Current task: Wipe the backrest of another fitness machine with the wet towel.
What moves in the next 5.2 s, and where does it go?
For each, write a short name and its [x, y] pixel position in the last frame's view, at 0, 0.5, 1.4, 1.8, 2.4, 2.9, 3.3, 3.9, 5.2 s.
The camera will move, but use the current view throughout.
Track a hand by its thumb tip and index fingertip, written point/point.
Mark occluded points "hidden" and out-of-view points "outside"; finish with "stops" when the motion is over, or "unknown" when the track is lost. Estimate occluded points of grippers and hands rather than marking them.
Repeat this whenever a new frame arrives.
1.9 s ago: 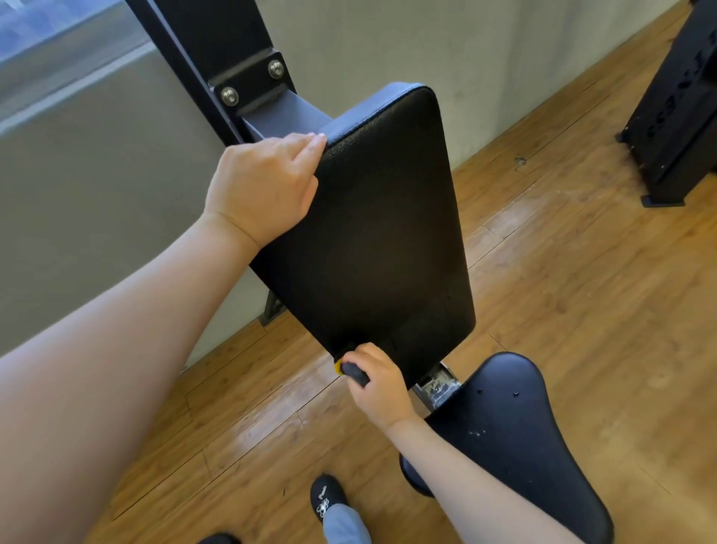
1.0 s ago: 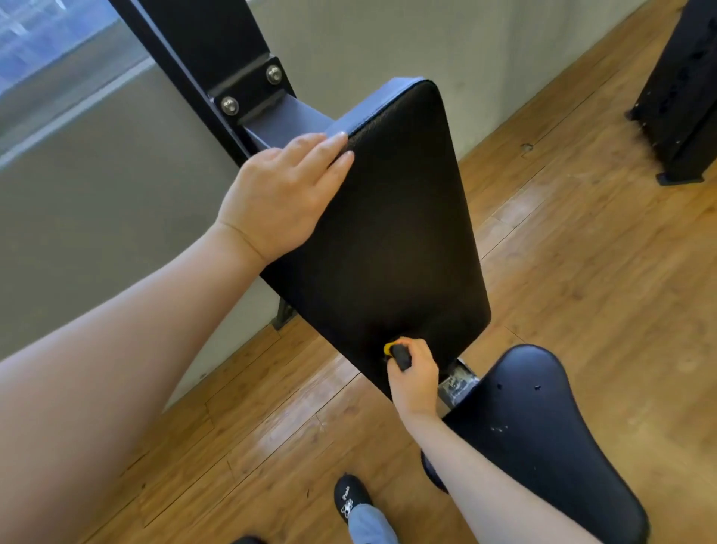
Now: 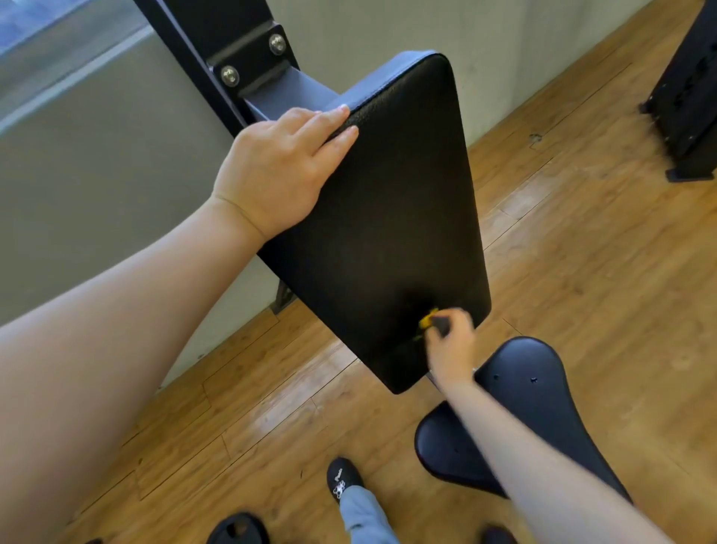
yellow and dark gray towel: [434, 324] [400, 344] [413, 352] [471, 333] [406, 365] [502, 293] [397, 380] [480, 311] [377, 409]
left hand: [324, 142]/[350, 128] [322, 142]/[350, 129] [324, 138]/[349, 126] [334, 148]/[352, 122] [346, 190]/[363, 156] [344, 186]/[360, 157] stops
right hand: [429, 327]/[432, 314] [394, 350]/[395, 340] [407, 356]/[410, 343] [466, 337]/[465, 328] [400, 367]/[404, 353] [499, 296]/[499, 289] [391, 381]/[394, 372] [474, 317]/[472, 308] [376, 401]/[379, 389]

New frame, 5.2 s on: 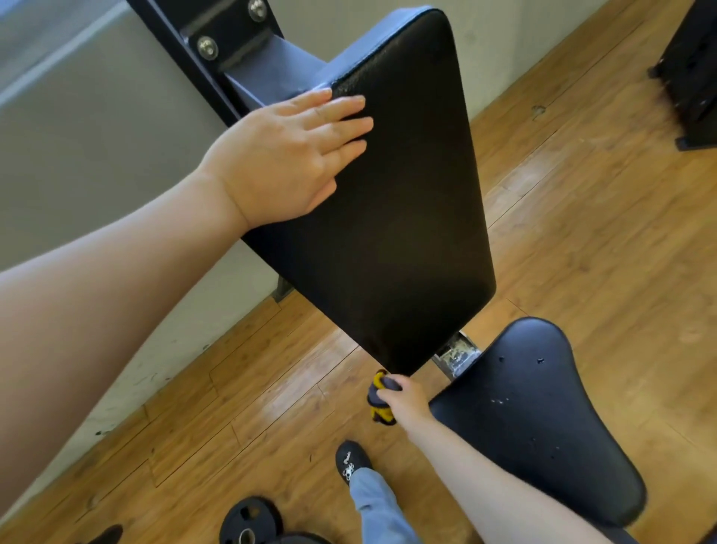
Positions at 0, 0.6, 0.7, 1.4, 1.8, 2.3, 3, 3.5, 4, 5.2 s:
yellow and dark gray towel: [382, 396] [496, 293] [494, 297] [450, 343] [492, 295] [476, 318] [420, 356] [367, 307] [354, 304] [314, 290]
left hand: [336, 162]/[355, 129] [338, 164]/[356, 131] [337, 163]/[356, 131] [337, 164]/[356, 132] [339, 160]/[356, 132] [338, 160]/[356, 133] [337, 158]/[354, 135] [328, 168]/[349, 137] [313, 144]/[333, 115] [253, 123]/[291, 103]
right hand: [381, 389]/[384, 376] [492, 293]/[494, 283] [486, 302]/[487, 300] [454, 338]/[449, 333] [489, 306]/[481, 300] [479, 318]/[476, 306] [417, 361]/[414, 362] [372, 298]/[370, 288] [341, 281]/[337, 278] [304, 295]/[315, 271]

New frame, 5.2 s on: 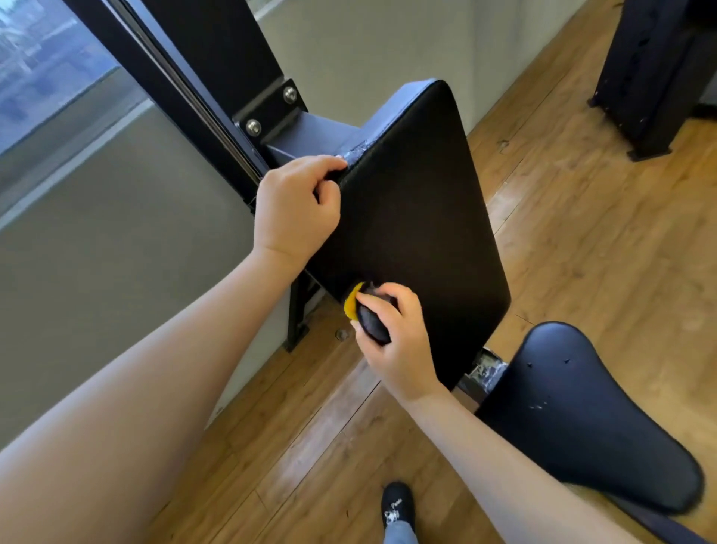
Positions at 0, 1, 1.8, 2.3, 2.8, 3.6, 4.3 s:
yellow and dark gray towel: [369, 311] [432, 392] [350, 228] [430, 342] [460, 359] [439, 290] [413, 257]
left hand: [318, 176]/[342, 158] [323, 174]/[339, 164] [314, 177]/[340, 163] [310, 179]/[339, 158] [327, 180]/[342, 165] [347, 174]/[343, 163] [349, 172]/[346, 151]
right hand: [361, 317]/[366, 294] [422, 398]/[431, 387] [348, 224]/[345, 215] [425, 346]/[430, 338] [461, 358]/[461, 353] [427, 287]/[432, 276] [404, 250]/[407, 249]

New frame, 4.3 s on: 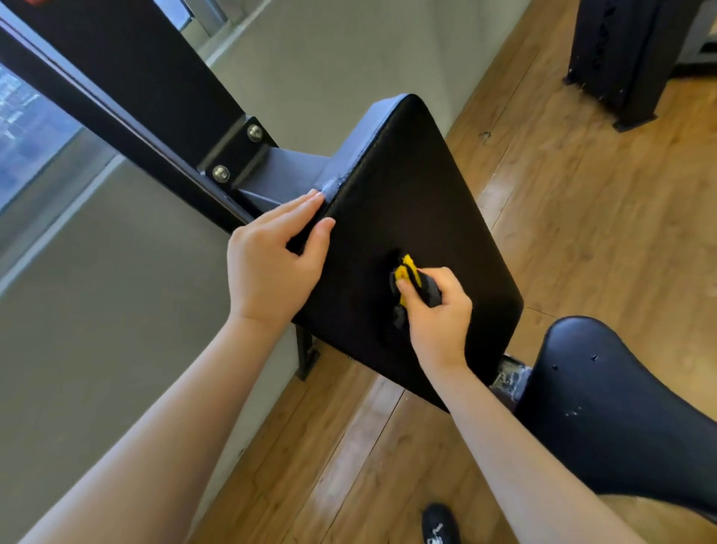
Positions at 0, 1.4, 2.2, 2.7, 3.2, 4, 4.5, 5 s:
yellow and dark gray towel: [411, 286] [327, 207] [498, 350] [476, 283] [412, 245] [510, 345] [446, 220] [419, 231]
left hand: [325, 212]/[319, 188] [299, 213]/[317, 234] [307, 209]/[316, 194] stops
right hand: [400, 279]/[404, 278] [309, 210]/[326, 219] [495, 346]/[491, 348] [471, 274]/[466, 279] [402, 243]/[406, 248] [507, 339]/[500, 346] [435, 208]/[440, 222] [413, 224]/[421, 238]

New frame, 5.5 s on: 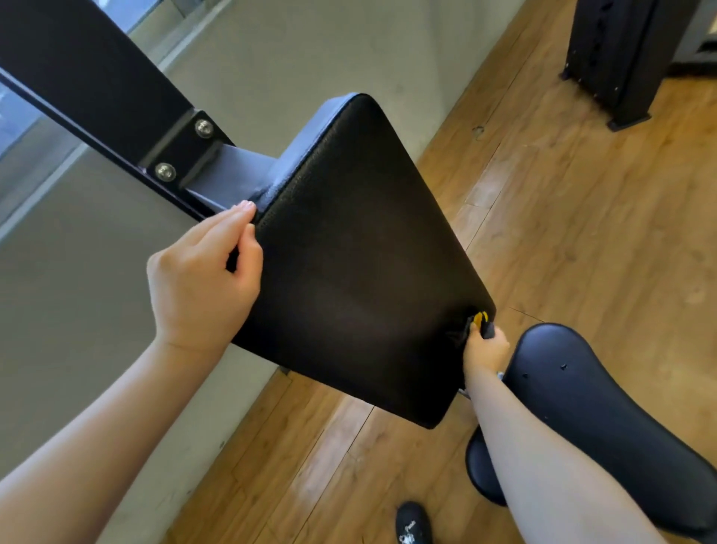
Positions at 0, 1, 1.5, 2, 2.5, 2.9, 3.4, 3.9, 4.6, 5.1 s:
yellow and dark gray towel: [479, 325] [358, 202] [486, 321] [473, 227] [408, 196] [488, 314] [430, 207] [444, 200] [499, 308] [378, 99]
right hand: [477, 321]/[473, 325] [351, 200]/[356, 210] [484, 314]/[479, 325] [468, 219]/[468, 222] [398, 192]/[399, 202] [486, 312]/[480, 320] [421, 195]/[423, 204] [433, 191]/[433, 198] [496, 306]/[492, 313] [374, 95]/[380, 111]

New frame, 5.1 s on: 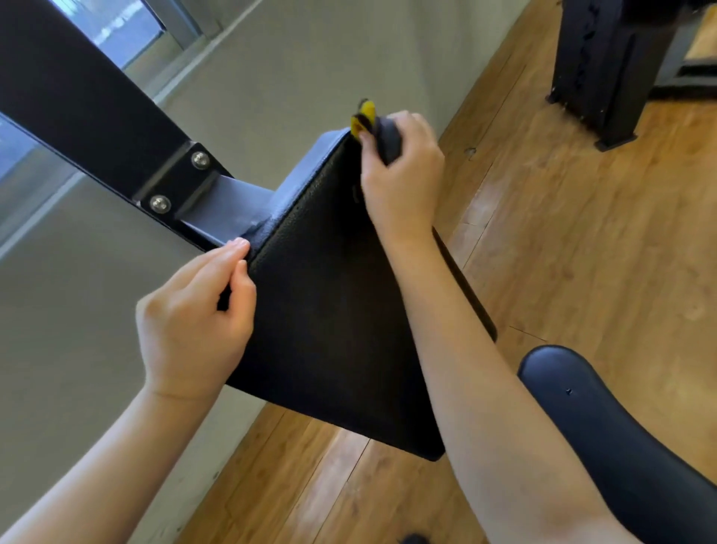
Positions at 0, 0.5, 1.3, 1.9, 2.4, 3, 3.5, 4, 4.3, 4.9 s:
yellow and dark gray towel: [375, 132] [487, 297] [504, 326] [491, 353] [471, 270] [271, 227] [193, 307] [188, 281] [247, 224] [263, 203]
left hand: [223, 258]/[238, 243] [221, 258]/[236, 241] [218, 255]/[232, 242] [220, 257]/[233, 243] [226, 257]/[240, 252] [254, 301]/[206, 264] [247, 320]/[212, 324] [215, 308]/[181, 290] [210, 309]/[169, 290] [208, 310]/[182, 298]
right hand: [371, 129]/[377, 144] [486, 294]/[483, 301] [507, 324]/[506, 329] [488, 349]/[487, 355] [473, 226]/[461, 239] [236, 202]/[232, 199] [179, 296]/[182, 296] [183, 283]/[181, 287] [224, 218]/[231, 219] [263, 203]/[260, 199]

